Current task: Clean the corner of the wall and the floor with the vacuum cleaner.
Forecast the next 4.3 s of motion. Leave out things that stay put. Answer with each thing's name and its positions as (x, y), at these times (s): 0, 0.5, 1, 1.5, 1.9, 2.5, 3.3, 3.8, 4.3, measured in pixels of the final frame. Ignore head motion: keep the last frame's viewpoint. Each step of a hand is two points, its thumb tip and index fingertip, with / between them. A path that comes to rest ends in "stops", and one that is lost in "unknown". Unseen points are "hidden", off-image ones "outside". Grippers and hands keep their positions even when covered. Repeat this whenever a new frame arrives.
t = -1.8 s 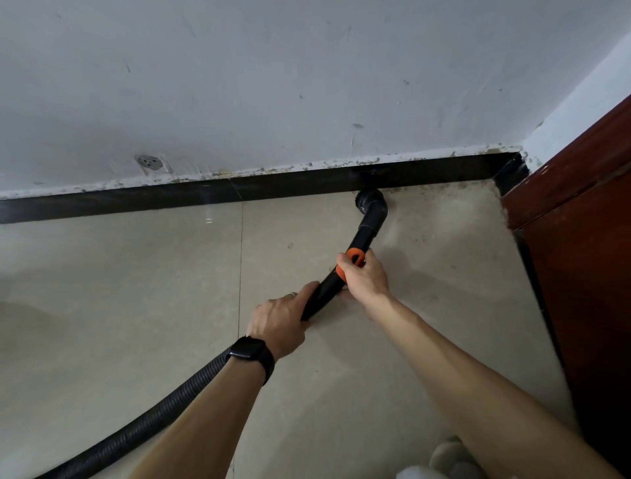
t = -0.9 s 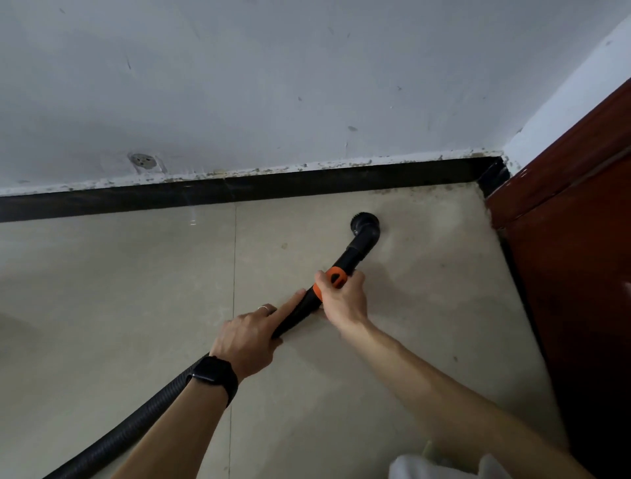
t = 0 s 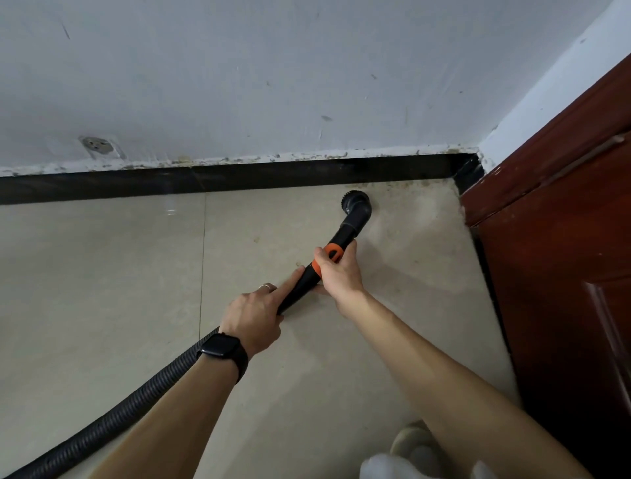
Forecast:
black vacuum hose with nozzle and orange collar: (299, 290) (308, 271) (279, 278) (313, 327) (312, 310) (331, 274) (279, 276) (317, 317) (336, 296)
left hand: (280, 305)/(298, 258) (284, 289)/(304, 242) (257, 298)/(272, 247) (291, 337)/(322, 294) (294, 322)/(318, 276) (314, 289)/(333, 242) (264, 300)/(276, 246) (295, 328)/(325, 284) (318, 309)/(339, 263)
right hand: (314, 246)/(340, 237) (321, 232)/(339, 226) (290, 235)/(319, 223) (337, 289)/(373, 284) (333, 269)/(363, 262) (343, 234)/(363, 228) (291, 233)/(319, 223) (339, 282)/(378, 276) (355, 259)/(375, 249)

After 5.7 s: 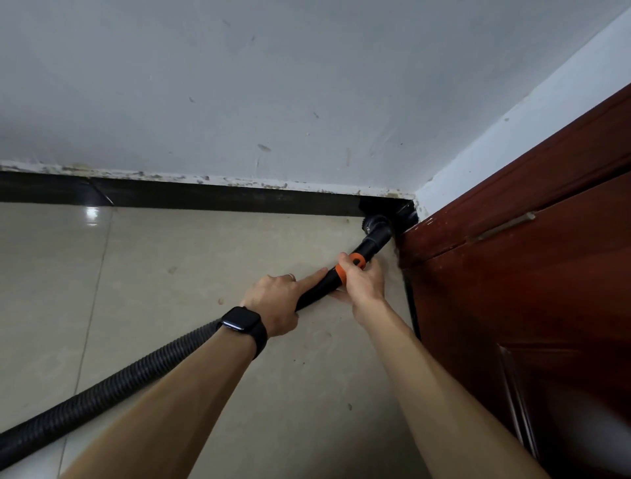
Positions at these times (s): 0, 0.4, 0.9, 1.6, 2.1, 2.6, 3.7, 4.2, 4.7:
black vacuum hose with nozzle and orange collar: (319, 289) (326, 284) (317, 306) (309, 359) (291, 336) (294, 298) (227, 382) (270, 371) (287, 323)
left hand: (294, 301)/(325, 258) (302, 294)/(335, 254) (291, 318)/(330, 279) (278, 357)/(328, 330) (268, 346)/(303, 303) (271, 315)/(296, 268) (193, 397)/(242, 351) (241, 385)/(282, 338) (262, 344)/(288, 295)
right hand: (339, 258)/(352, 257) (342, 249)/(359, 256) (342, 278)/(367, 287) (339, 336)/(363, 340) (320, 303)/(339, 300) (309, 260)/(325, 261) (265, 342)/(290, 345) (300, 332)/(314, 328) (306, 285)/(315, 283)

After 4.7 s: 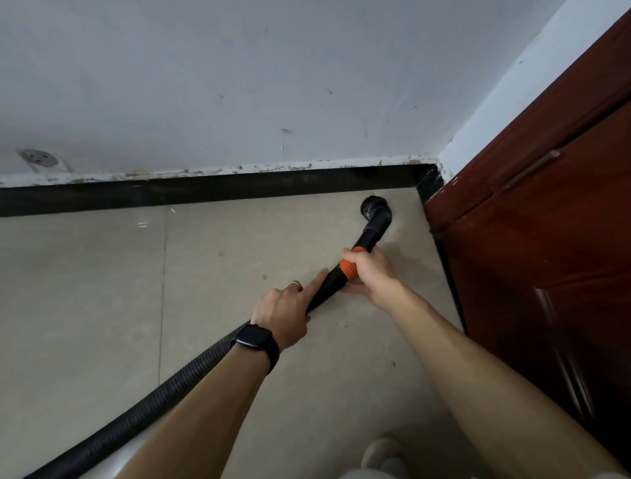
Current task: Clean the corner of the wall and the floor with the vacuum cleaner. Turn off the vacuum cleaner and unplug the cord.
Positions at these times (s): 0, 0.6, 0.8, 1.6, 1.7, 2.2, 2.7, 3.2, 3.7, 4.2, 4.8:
black vacuum hose with nozzle and orange collar: (326, 288) (275, 292) (226, 308) outside hidden hidden hidden hidden hidden hidden hidden
left hand: (306, 308)/(324, 262) (247, 325)/(248, 297) (193, 351)/(194, 321) unknown
right hand: (340, 254)/(349, 252) (272, 253)/(284, 250) (207, 270)/(225, 264) unknown

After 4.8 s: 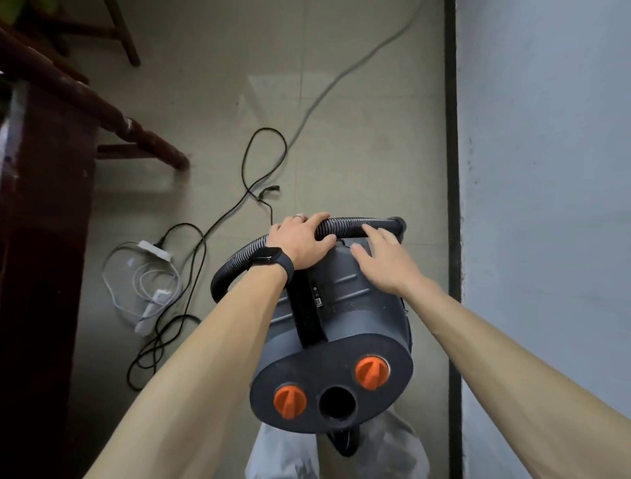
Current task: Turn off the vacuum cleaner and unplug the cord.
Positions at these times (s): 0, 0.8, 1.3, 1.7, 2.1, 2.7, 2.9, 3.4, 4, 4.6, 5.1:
black vacuum hose with nozzle and orange collar: (320, 227) (253, 255) stops
black vacuum power cord with plug: (179, 319) (179, 319) (179, 319) (179, 319) (179, 319) (179, 319) (179, 319) (179, 319) (179, 319) (179, 319) (200, 241)
left hand: (332, 233)/(326, 211) (313, 299)/(307, 263) (301, 403)/(287, 362) (291, 397)/(287, 407) (284, 397)/(286, 407) (282, 407)/(272, 406) (227, 404)/(225, 381) (49, 432)/(63, 413) (133, 332)/(136, 321) (164, 255)/(151, 257) (162, 265)/(158, 260)
right hand: (354, 245)/(363, 227) (368, 382)/(373, 359) (371, 385)/(374, 361) (367, 379)/(375, 362) (365, 380)/(373, 361) (362, 392)/(375, 373) (269, 406)/(279, 380) (61, 443)/(77, 420) (149, 342)/(156, 336) (179, 273)/(182, 270) (158, 244)/(162, 255)

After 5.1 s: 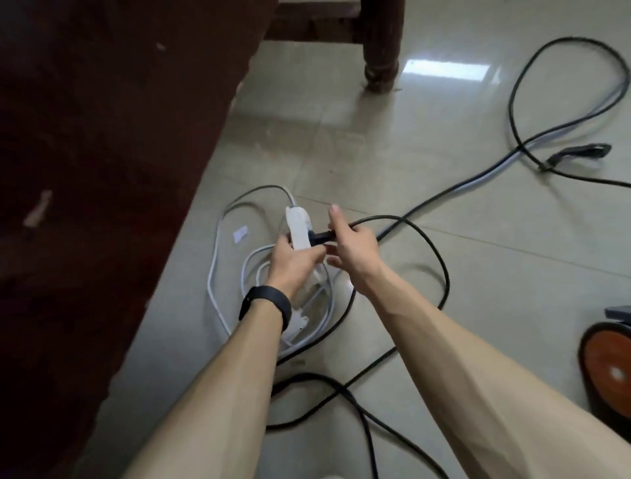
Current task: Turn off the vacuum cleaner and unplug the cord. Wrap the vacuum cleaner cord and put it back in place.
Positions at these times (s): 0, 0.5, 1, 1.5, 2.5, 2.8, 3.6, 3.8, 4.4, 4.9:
black vacuum power cord with plug: (409, 225) (424, 233) (447, 256) hidden hidden hidden hidden hidden hidden hidden
white power strip: (300, 232) (304, 236) (296, 243) (294, 268) stops
left hand: (322, 254)/(311, 241) (315, 220)/(306, 247) (345, 253)/(348, 270) unknown
right hand: (329, 207)/(325, 232) (339, 231)/(337, 251) (381, 301)/(391, 334) unknown

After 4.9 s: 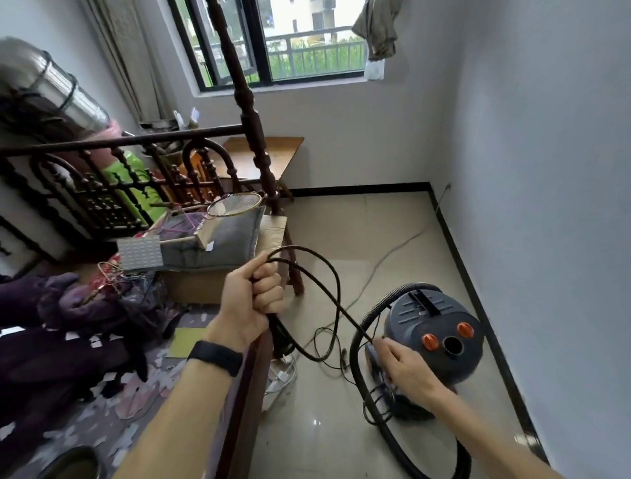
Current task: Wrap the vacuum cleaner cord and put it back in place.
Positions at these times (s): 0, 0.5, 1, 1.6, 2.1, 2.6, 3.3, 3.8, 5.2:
black vacuum power cord with plug: (320, 291) (290, 292) (344, 299) (306, 255) (302, 268) (280, 280) (305, 269) (337, 257) (324, 227)
left hand: (267, 254)/(255, 276) (319, 250)/(331, 274) (342, 277)/(333, 299) (277, 239)/(266, 256) (261, 192)/(249, 211) (179, 217)/(176, 229) (242, 236)/(244, 241) (351, 241)/(345, 258) (331, 209)/(322, 226)
right hand: (373, 340)/(377, 365) (315, 323)/(325, 335) (358, 308)/(375, 314) (367, 301)/(369, 298) (326, 290)/(298, 320) (362, 346)/(373, 369) (377, 318)/(383, 327) (341, 226)/(349, 239) (341, 210)/(352, 210)

